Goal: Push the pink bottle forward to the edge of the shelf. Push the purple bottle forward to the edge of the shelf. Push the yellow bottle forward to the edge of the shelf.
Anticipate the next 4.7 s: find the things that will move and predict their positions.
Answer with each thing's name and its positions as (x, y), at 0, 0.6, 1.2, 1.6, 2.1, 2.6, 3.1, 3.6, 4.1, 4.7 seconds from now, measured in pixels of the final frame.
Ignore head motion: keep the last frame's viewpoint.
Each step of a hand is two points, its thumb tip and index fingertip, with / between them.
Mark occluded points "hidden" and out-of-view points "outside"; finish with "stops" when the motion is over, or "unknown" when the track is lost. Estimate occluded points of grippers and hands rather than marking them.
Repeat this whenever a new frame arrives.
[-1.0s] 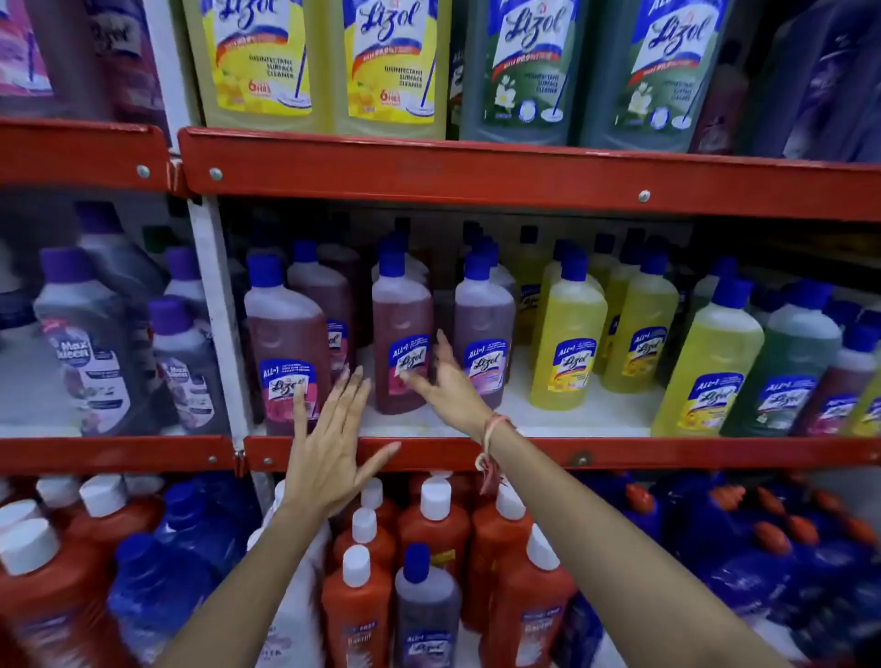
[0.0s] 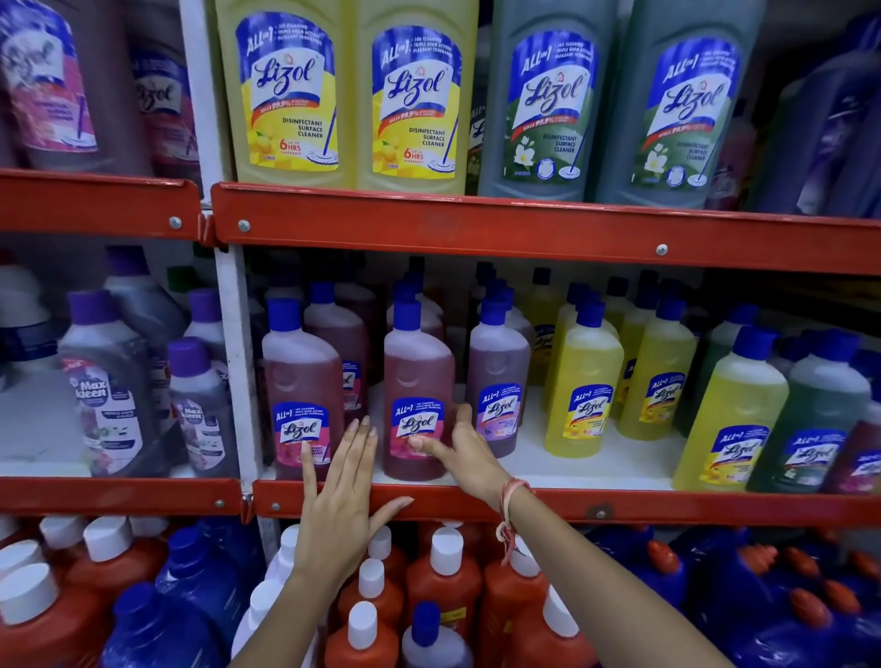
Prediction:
small purple Lizol bottle: (497, 381) (497, 381) (496, 384) (504, 399) (515, 407) stops
small yellow Lizol bottle: (584, 383) (584, 383) (584, 383) (584, 383) (584, 383) (584, 383) (587, 386) (606, 409) (609, 412) (615, 411)
left hand: (406, 494)/(367, 435) (413, 503)/(374, 448) (409, 502)/(372, 447) (409, 500)/(368, 447) (407, 500)/(367, 454) (405, 501)/(370, 455) (406, 505)/(374, 449) (406, 503)/(369, 460) (411, 500)/(369, 481) (390, 439)/(400, 423)
right hand: (411, 438)/(442, 413) (427, 455)/(446, 426) (493, 403)/(510, 390) (502, 419)/(507, 403) (520, 439)/(519, 416) (582, 420)/(606, 398) (570, 414)/(588, 395) (596, 452)/(599, 423) (596, 483)/(616, 437) (466, 443)/(464, 427)

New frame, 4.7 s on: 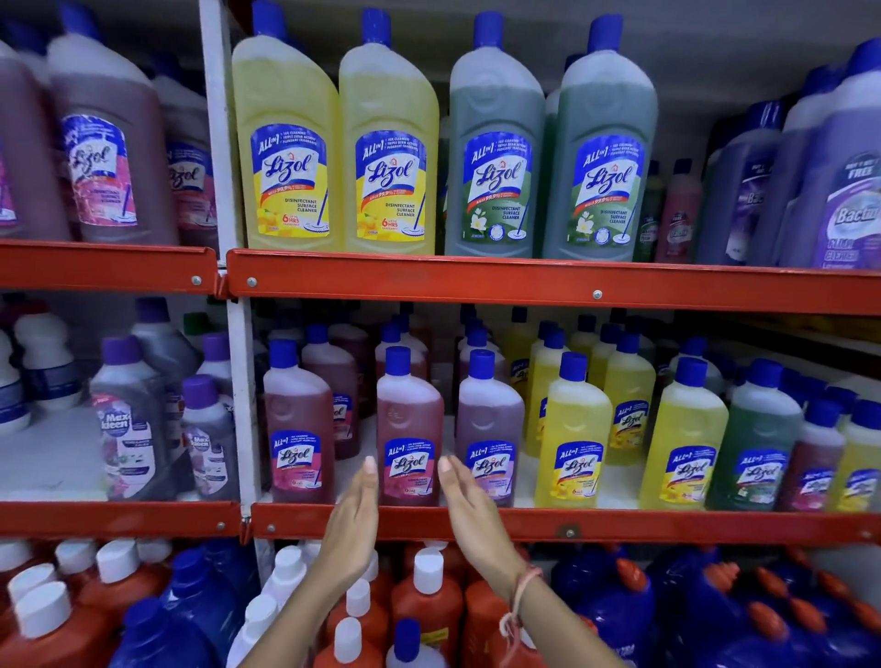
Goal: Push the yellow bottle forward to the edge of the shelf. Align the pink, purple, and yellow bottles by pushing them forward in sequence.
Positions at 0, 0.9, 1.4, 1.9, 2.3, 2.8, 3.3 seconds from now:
left hand: (371, 460)/(383, 448) (362, 462)/(372, 453) (390, 475)/(397, 465) (482, 473)/(465, 442) (478, 472)/(465, 444) (547, 453)/(540, 443) (558, 451)/(575, 462)
right hand: (437, 463)/(440, 451) (414, 463)/(422, 453) (503, 453)/(489, 463) (524, 458)/(528, 435) (523, 461)/(526, 435) (624, 454)/(614, 439) (624, 454)/(621, 429)

